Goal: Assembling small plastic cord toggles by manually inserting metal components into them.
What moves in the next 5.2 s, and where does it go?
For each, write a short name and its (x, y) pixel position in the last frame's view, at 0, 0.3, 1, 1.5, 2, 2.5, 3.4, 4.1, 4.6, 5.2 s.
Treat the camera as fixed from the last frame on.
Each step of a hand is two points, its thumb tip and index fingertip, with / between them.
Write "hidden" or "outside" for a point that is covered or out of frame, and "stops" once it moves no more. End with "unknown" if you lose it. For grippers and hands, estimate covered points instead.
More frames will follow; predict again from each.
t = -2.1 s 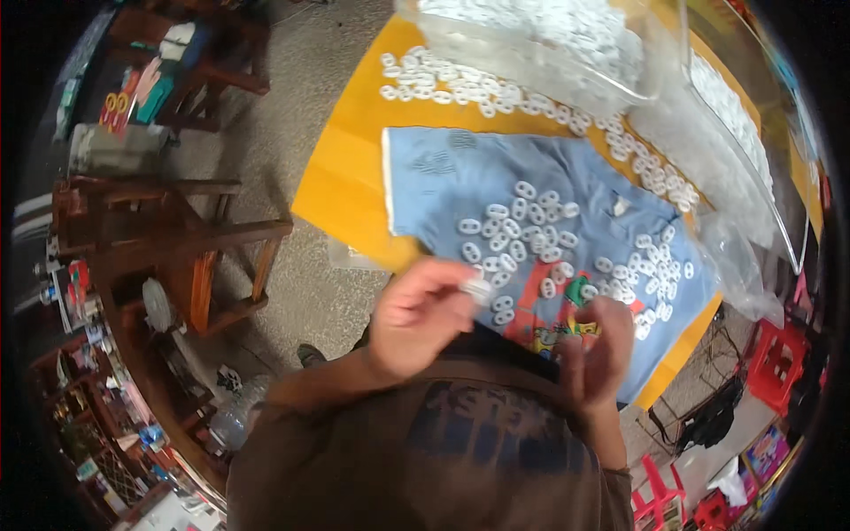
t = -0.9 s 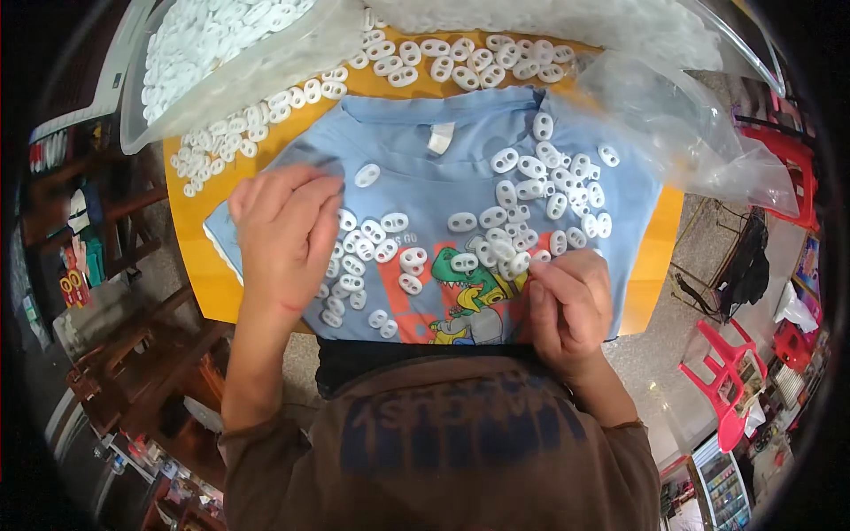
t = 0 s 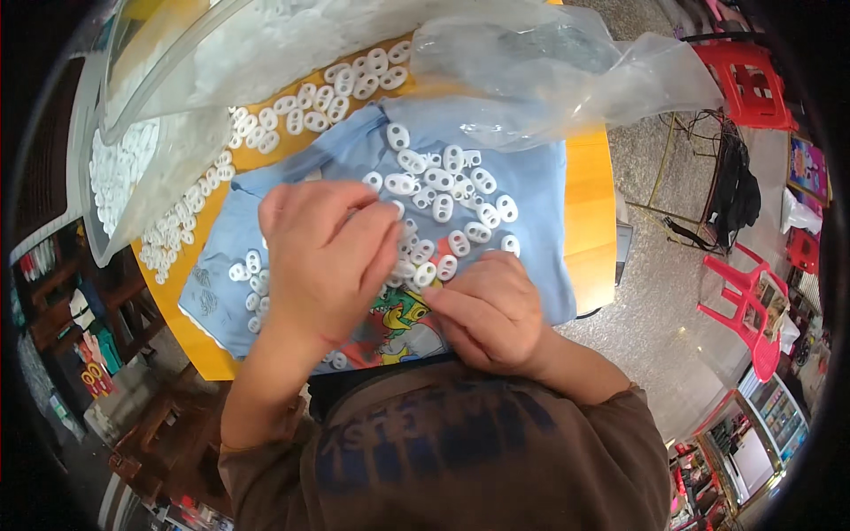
small white plastic toggle insert: (424, 198) (434, 220) (463, 283) (423, 319) (351, 322) (243, 327) (236, 311) (279, 323) (337, 336) (337, 338)
left hand: (388, 228)/(388, 214) (411, 215)/(420, 183) (410, 336)/(409, 311) (386, 348)/(380, 333) (316, 358)/(315, 318) (226, 343)/(213, 330) (220, 330)/(213, 317) (284, 359)/(272, 359) (308, 361)/(298, 345) (309, 371)/(300, 347)
right hand: (450, 307)/(437, 293) (446, 308)/(434, 294) (450, 303)/(440, 281) (408, 329)/(403, 318) (317, 331)/(318, 311) (230, 286)/(219, 281) (222, 280)/(213, 275) (294, 372)/(280, 329) (324, 364)/(312, 354) (343, 365)/(331, 360)

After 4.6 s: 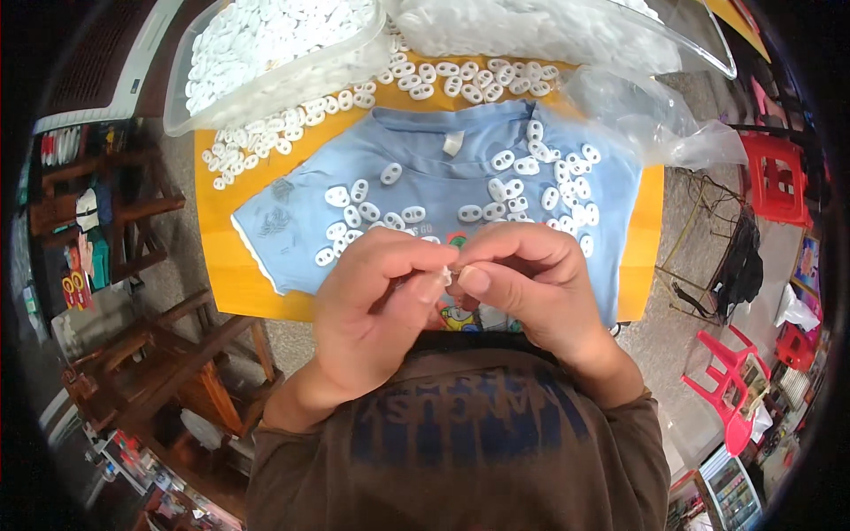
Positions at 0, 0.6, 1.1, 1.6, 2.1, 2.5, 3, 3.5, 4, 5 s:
small white plastic toggle insert: (444, 275) (452, 275) (453, 277) (459, 282) (461, 274) (457, 275) (456, 293) (420, 273) (407, 270) (438, 290)
tiny metal spring: (456, 272) (463, 279) (464, 281) (466, 280) (468, 279) (470, 279) hidden hidden hidden (454, 295)
left hand: (436, 279)/(439, 258) (439, 287)/(445, 258) (445, 290)/(447, 262) (448, 294)/(453, 269) (450, 283)/(453, 267) (447, 282)/(453, 258) (442, 303)/(450, 283) (408, 279)/(408, 260) (400, 275)/(397, 257) (427, 297)/(430, 268)
right hand: (468, 278)/(454, 268) (479, 286)/(471, 278) (478, 294)/(472, 281) (486, 295)/(478, 282) (484, 291)/(478, 272) (485, 291)/(485, 274) (473, 311)/(470, 299) (523, 213)/(527, 199) (500, 203)/(498, 187) (494, 260)/(491, 242)

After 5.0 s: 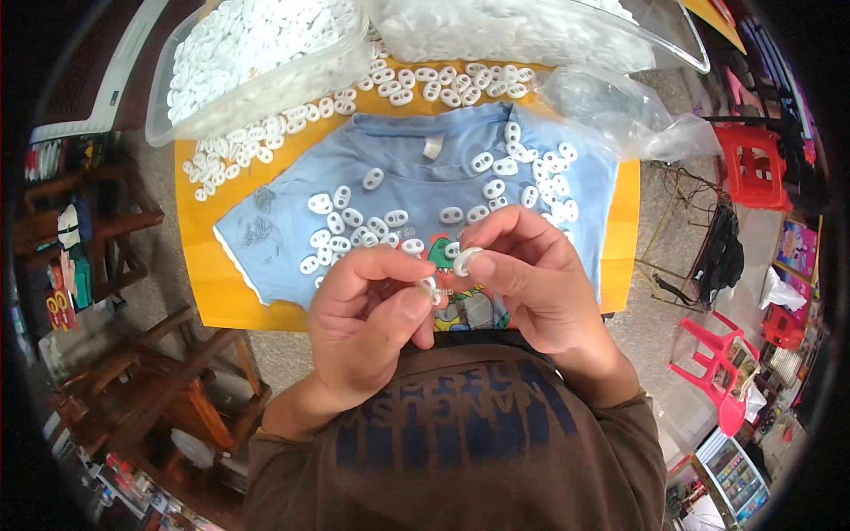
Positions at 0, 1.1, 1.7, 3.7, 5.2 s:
small white plastic toggle insert: (429, 288) (460, 285) (465, 286) hidden (478, 294)
white oval two-hole toggle shell: (466, 260) (491, 273) (488, 281) (503, 291) (497, 284)
left hand: (418, 296)/(420, 267) (457, 293)/(442, 271) (464, 298)/(451, 278) unknown
right hand: (481, 257)/(477, 240) (511, 272)/(499, 257) (504, 300)/(503, 265) (515, 309)/(521, 297) (505, 296)/(500, 266)

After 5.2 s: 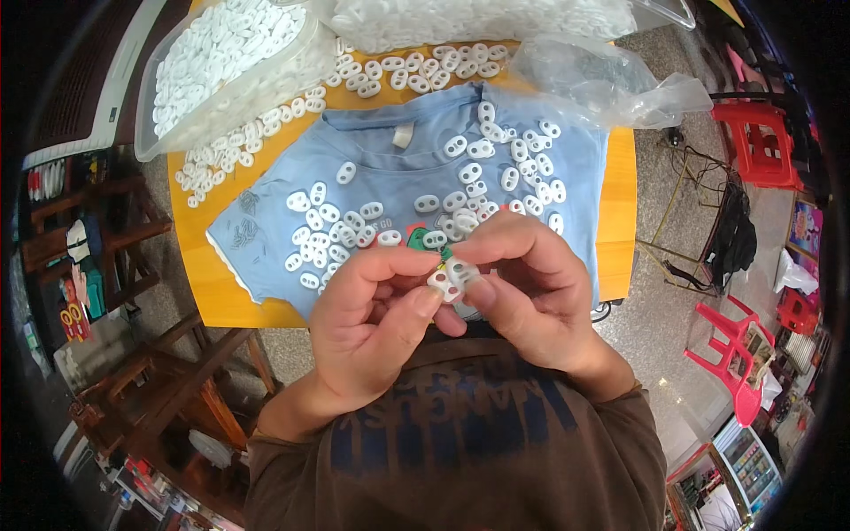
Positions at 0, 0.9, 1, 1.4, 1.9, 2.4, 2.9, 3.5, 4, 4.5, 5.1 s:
small white plastic toggle insert: (442, 285) (456, 301) (460, 302) (460, 306) (466, 298) (468, 291) (479, 303) (470, 297) (436, 334) (431, 411) hidden
white oval two-hole toggle shell: (461, 273) (464, 281) (467, 283) (468, 289) (470, 284) (473, 278) (483, 292) (473, 284) (440, 322) (432, 403) (436, 409)
left hand: (428, 298)/(429, 259) (445, 313)/(435, 259) (449, 319)/(433, 264) (458, 330)/(436, 279) (463, 322)/(442, 273) (456, 310)/(445, 259) (469, 314)/(459, 281) (454, 307)/(444, 275) (405, 339)/(409, 304) (415, 406)/(410, 390) (421, 410)/(421, 393)
right hand: (472, 287)/(462, 254) (462, 317)/(451, 252) (467, 321)/(453, 256) (477, 319)/(452, 262) (493, 303)/(455, 262) (484, 311)/(456, 251) (491, 320)/(465, 267) (488, 314)/(452, 258) (447, 349)/(418, 297) (423, 418)/(416, 393) (427, 415)/(425, 401)

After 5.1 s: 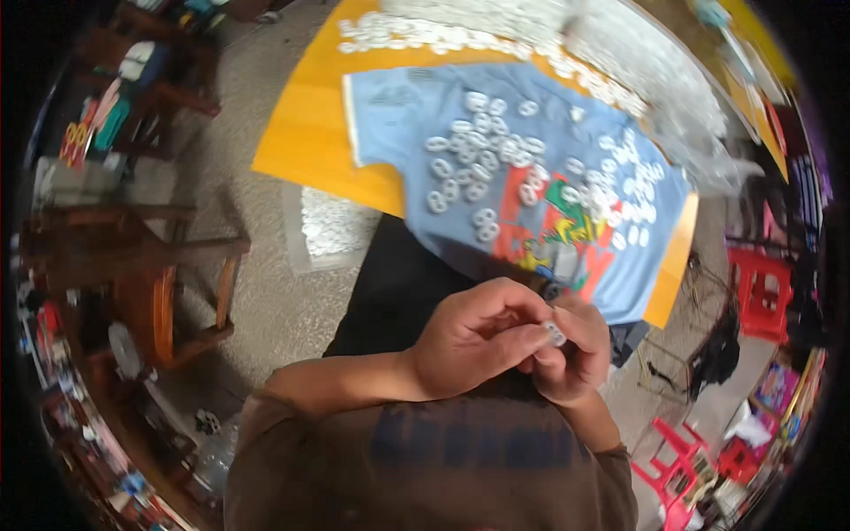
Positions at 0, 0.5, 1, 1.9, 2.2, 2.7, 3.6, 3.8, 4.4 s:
white oval two-hole toggle shell: (552, 333) (299, 242) hidden hidden hidden hidden hidden hidden hidden
small white plastic toggle insert: hidden hidden hidden (597, 180) (597, 180) (596, 199) (591, 251) (550, 247) (442, 128)
left hand: (531, 333)/(541, 311) (283, 248)/(283, 239) (415, 214)/(437, 186) (568, 204)/(589, 187) (568, 176)/(584, 164) (590, 185)/(604, 175) (583, 235)/(587, 228) (551, 239)/(559, 236) (448, 127)/(443, 115)
right hand: (521, 350)/(556, 312) (542, 299)/(550, 271) (639, 240)/(648, 221) (622, 252)/(636, 233) (620, 254)/(635, 233) unknown

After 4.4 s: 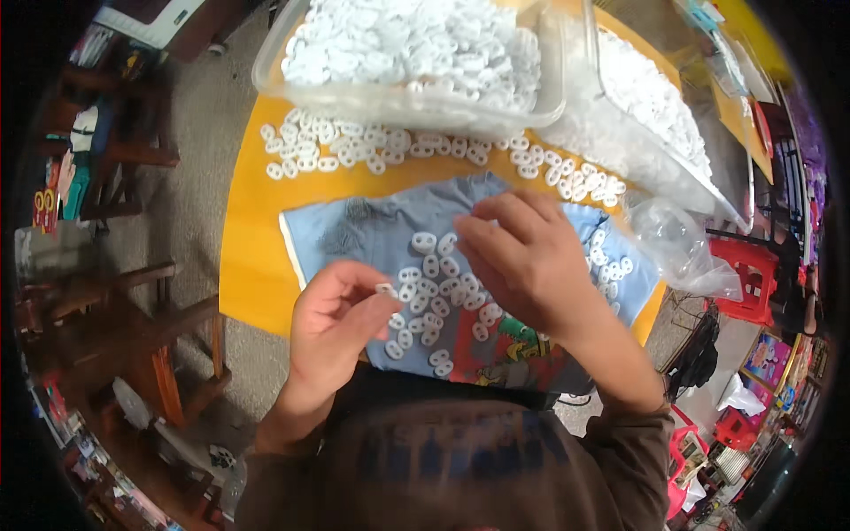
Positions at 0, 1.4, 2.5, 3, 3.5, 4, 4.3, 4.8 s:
small white plastic toggle insert: (386, 291) (321, 250) (319, 241) (294, 244) (297, 249) (302, 246) (308, 248) (430, 320)
tiny metal spring: hidden hidden hidden hidden hidden hidden (361, 287) (446, 328)
left hand: (391, 302)/(385, 283) (320, 251)/(319, 241) (318, 245)/(315, 233) (296, 250)/(296, 238) (292, 255)/(289, 239) (294, 254)/(294, 237) (307, 260)/(304, 242) (423, 335)/(427, 308)
right hand: (479, 246)/(470, 225) (615, 301)/(619, 284) (581, 345)/(582, 321) (549, 327)/(541, 300) (373, 263)/(370, 255) (369, 274)/(367, 268) (381, 289)/(383, 283) (460, 334)/(463, 326)

